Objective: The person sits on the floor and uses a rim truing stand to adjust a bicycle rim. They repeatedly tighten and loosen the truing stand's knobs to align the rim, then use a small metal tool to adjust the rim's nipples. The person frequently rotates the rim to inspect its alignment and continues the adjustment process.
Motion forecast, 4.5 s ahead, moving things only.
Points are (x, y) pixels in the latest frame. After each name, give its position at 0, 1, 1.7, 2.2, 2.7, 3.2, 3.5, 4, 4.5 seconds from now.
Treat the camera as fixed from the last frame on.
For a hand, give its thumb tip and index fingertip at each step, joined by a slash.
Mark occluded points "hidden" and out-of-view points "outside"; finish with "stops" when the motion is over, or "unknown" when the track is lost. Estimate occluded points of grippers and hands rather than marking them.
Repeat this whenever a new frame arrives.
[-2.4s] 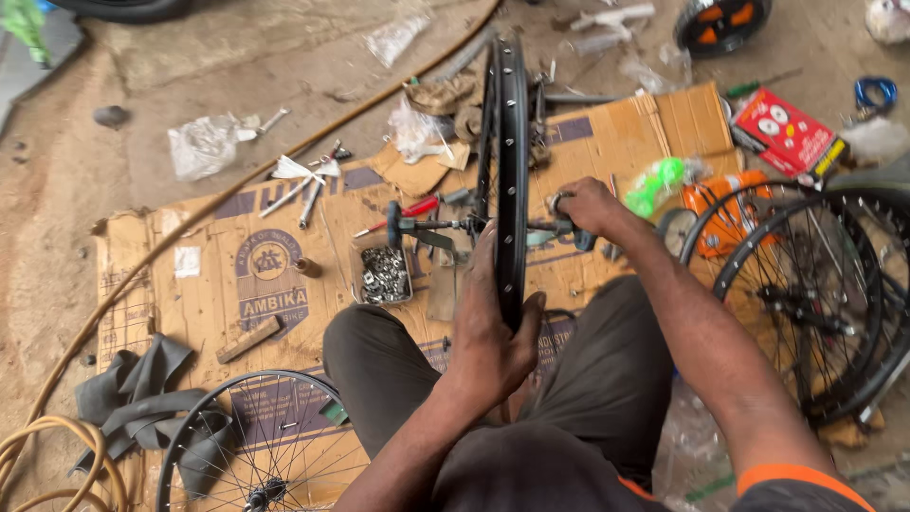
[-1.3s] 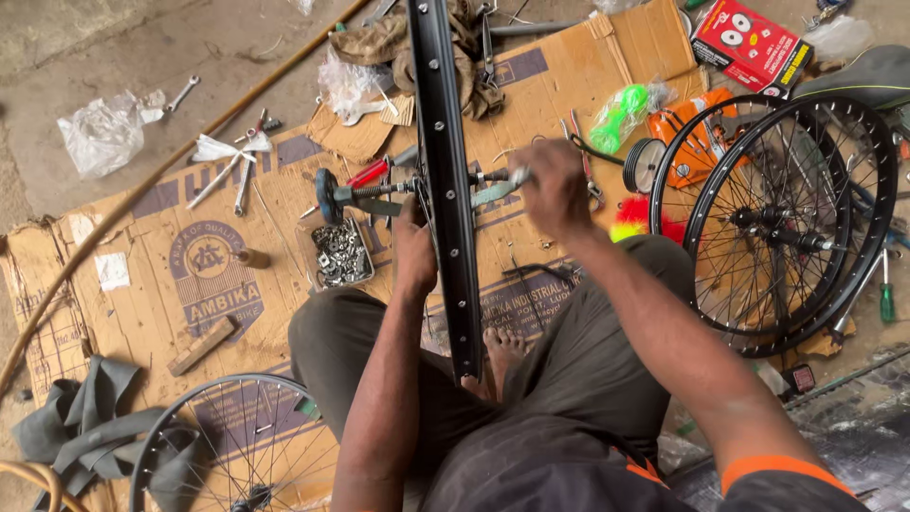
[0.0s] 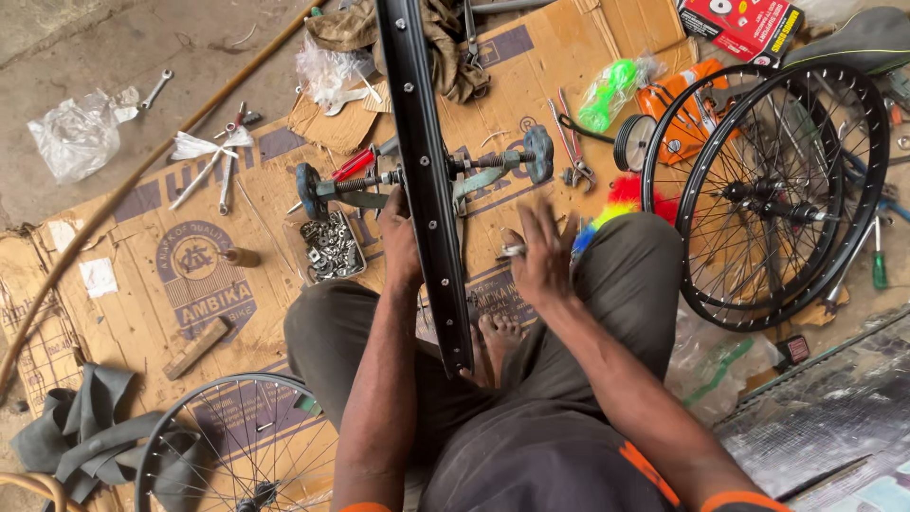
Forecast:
black spoked bicycle wheel: (422, 174) (428, 175) (428, 174) (420, 180) (417, 185) (424, 187) (375, 293) outside outside
green metal truing stand with knobs: (419, 206) (419, 210) (417, 211) (421, 241) stops
small round metal spoke key: (512, 252) (542, 176) (530, 209) (507, 250) (506, 116) (514, 236) (488, 259) (519, 251) (771, 240)
left hand: (427, 197)/(427, 183) (433, 204)/(431, 184) (429, 200)/(426, 193) (422, 204)/(419, 199) (422, 203)/(421, 192) (422, 204)/(418, 195) (423, 296)/(425, 275) outside (166, 482)/(141, 479)
right hand: (517, 235)/(519, 198) (542, 151)/(541, 156) (528, 176)/(524, 174) (503, 227)/(504, 199) (499, 92)/(500, 83) (509, 225)/(512, 227) (484, 258)/(485, 254) (506, 242)/(502, 238) (805, 209)/(726, 199)

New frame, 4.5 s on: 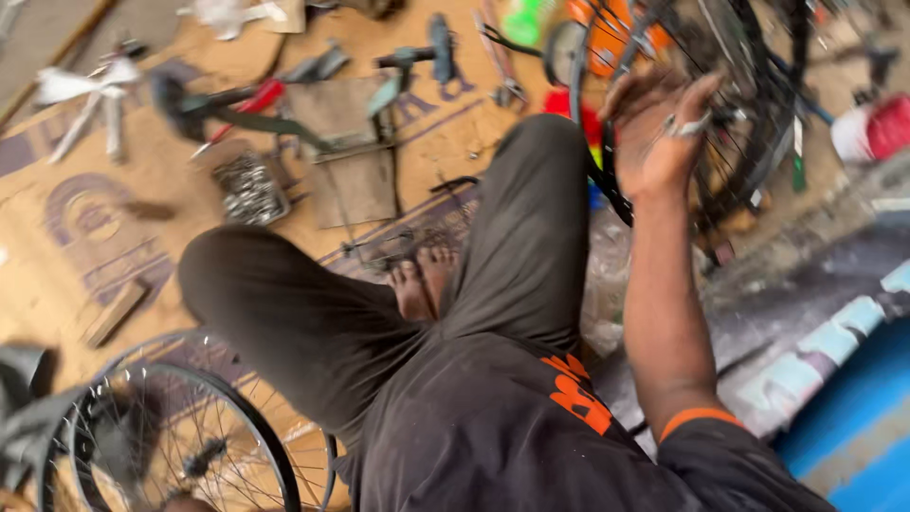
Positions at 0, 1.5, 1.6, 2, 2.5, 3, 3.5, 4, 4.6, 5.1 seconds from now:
black spoked bicycle wheel: (192, 462) (115, 492) stops
black spoked bicycle wheel: (707, 107) (676, 153) (688, 186) (772, 139) (701, 117) (378, 84) (359, 102) (332, 98) (316, 84) (316, 80)
green metal truing stand with knobs: (334, 142) (328, 134) (346, 141) (333, 138) (324, 145) (314, 148) (313, 143) (318, 140) (321, 133) (305, 130)
small round metal spoke key: (687, 127) (675, 183) (675, 214) (740, 190) (585, 180) (364, 166) (363, 166) hidden hidden hidden
left hand: (97, 409)/(68, 407) (145, 86)/(180, 127) (164, 78)/(180, 101) (135, 53)/(165, 79) (96, 72)/(130, 88) (106, 81)/(150, 76) (101, 87)/(157, 102) (97, 84)/(162, 102) (72, 84)/(160, 124) (73, 96)/(150, 97)
right hand: (718, 89)/(648, 87) (666, 186)/(690, 179) (663, 200)/(687, 191) (745, 188)/(776, 170) (858, 114)/(801, 59) (349, 155)/(338, 137) (367, 172)/(362, 158) (344, 152)/(342, 172) (337, 135)/(336, 147) (339, 135)/(341, 152)

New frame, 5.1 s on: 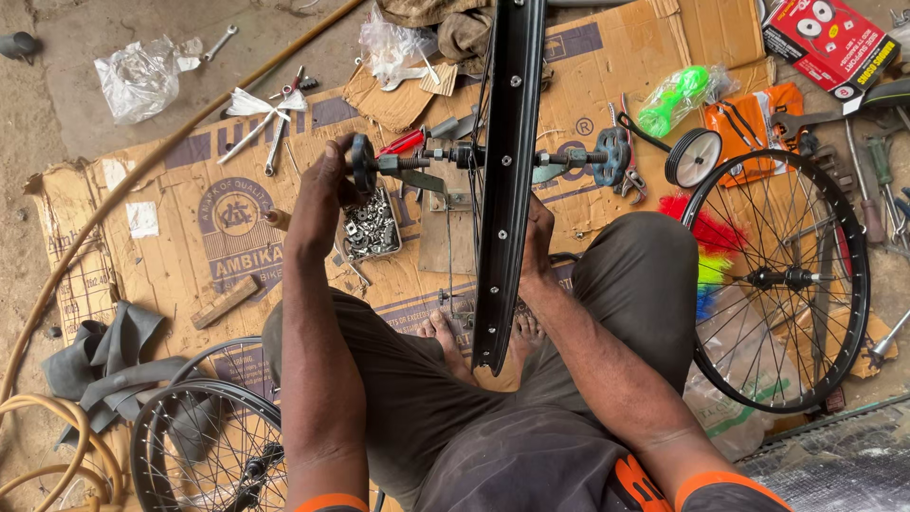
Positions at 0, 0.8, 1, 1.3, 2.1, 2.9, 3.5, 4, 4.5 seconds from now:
black spoked bicycle wheel: (502, 156) (497, 154) (485, 156) (500, 155) (475, 152) (481, 155) (500, 156) (516, 154) (495, 157)
left hand: (319, 151)/(356, 147) (321, 140)/(367, 152) (305, 137)/(344, 170) (307, 135)/(355, 172) (309, 136)/(349, 173) (307, 138)/(348, 176) (312, 143)/(345, 132) (313, 133)/(363, 156) (311, 143)/(348, 142)
right hand: (508, 206)/(508, 221) (505, 200)/(496, 196) (508, 202)/(501, 198) (507, 199)/(499, 202) (502, 206)/(491, 192) (502, 205)/(493, 197) (503, 201)/(497, 210) (505, 193)/(500, 198) (500, 197)/(500, 219)

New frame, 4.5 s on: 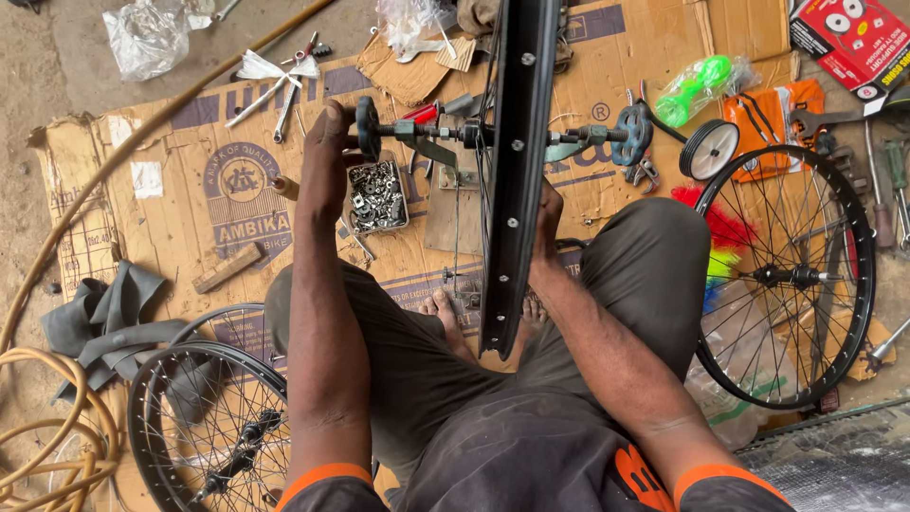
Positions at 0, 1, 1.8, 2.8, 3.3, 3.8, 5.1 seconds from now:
black spoked bicycle wheel: (512, 138) (530, 135) (504, 131) (504, 128) (488, 126) (469, 127) (494, 132)
small round metal spoke key: hidden hidden (527, 183) (556, 185) (667, 101) (726, 103) (688, 116)
left hand: (328, 111)/(364, 116) (323, 117)/(362, 114) (453, 177)/(443, 182) (494, 173)/(502, 167) (478, 169)/(489, 167) (451, 163)/(471, 174) (475, 176)/(481, 175)
right hand: (514, 179)/(512, 202) (506, 188)/(510, 173) (513, 179)/(503, 177) (548, 161)/(519, 176) (686, 67)/(650, 79) (706, 80)/(660, 84) (693, 79)/(651, 73)

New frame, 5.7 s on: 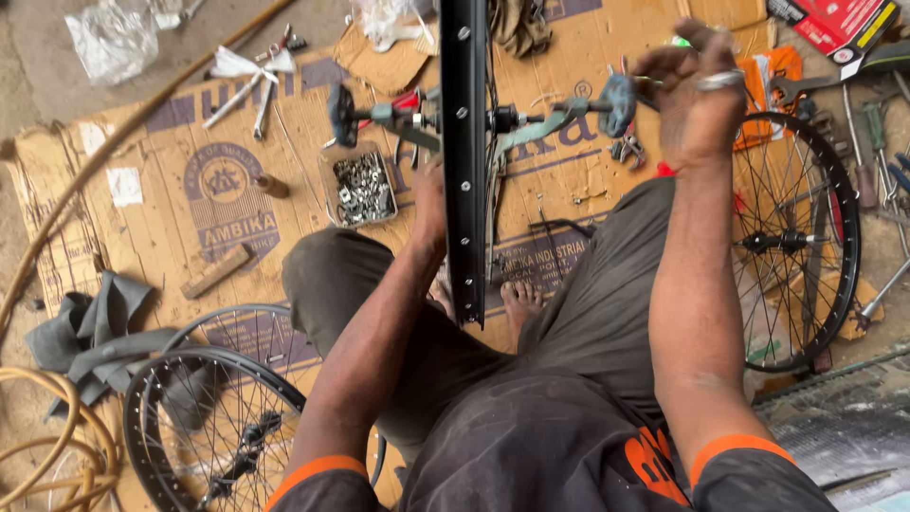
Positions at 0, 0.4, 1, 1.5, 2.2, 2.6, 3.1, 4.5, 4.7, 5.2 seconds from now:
black spoked bicycle wheel: (465, 119) (481, 119) (514, 121) (500, 120) (498, 112) (495, 112) (503, 114) (494, 112) (486, 115) (485, 114)
small round metal spoke key: (718, 80) (662, 82) (689, 83) (679, 66) hidden hidden hidden (644, 74) (644, 77) (645, 83)
left hand: (444, 162)/(461, 161) (466, 165)/(475, 162) (474, 176)/(478, 163) (471, 174)/(476, 156) (468, 168)/(475, 151) stops
right hand: (693, 49)/(649, 49) (673, 47)/(643, 45) (685, 51)/(671, 48) (689, 69)/(688, 60) (646, 66)/(617, 93) (630, 78)/(614, 66) (628, 92)/(611, 85) (633, 83)/(607, 96) (636, 81)/(609, 86) (635, 74)/(607, 98)

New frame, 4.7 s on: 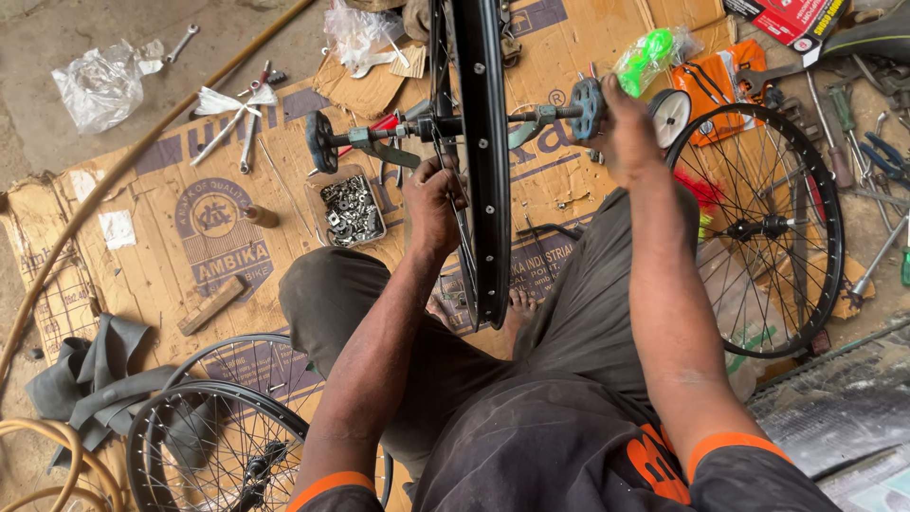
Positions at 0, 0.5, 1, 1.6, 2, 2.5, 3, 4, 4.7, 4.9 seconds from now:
black spoked bicycle wheel: (469, 125) (468, 125) (471, 120) (481, 132) (478, 117) (467, 128) (484, 129) (468, 121) (495, 128) (486, 139)
green metal truing stand with knobs: (455, 164) (456, 163) (458, 156) (469, 168) (467, 152) (455, 165) (473, 162) (459, 157) (477, 162) (474, 169)
small round metal spoke key: (620, 81) (621, 86) (600, 67) (576, 44) (562, 76) (554, 107) (585, 114) (580, 50) (580, 102) (571, 101)
left hand: (452, 175)/(457, 163) (455, 177)/(462, 163) (449, 174)/(433, 140) (361, 111)/(356, 113) (371, 96)/(363, 98) (353, 115)/(343, 104) (372, 115)/(364, 125) (354, 94)/(347, 90) (371, 111)/(364, 115) (372, 116)/(359, 104)
right hand: (611, 85)/(587, 92) (611, 78)/(586, 103) (608, 69)/(599, 92) (561, 54)/(578, 64) (553, 84)/(570, 81) (552, 115)/(573, 108) (585, 120)/(597, 116) (559, 51)/(577, 59) (569, 106)/(587, 104) (552, 102)/(573, 108)

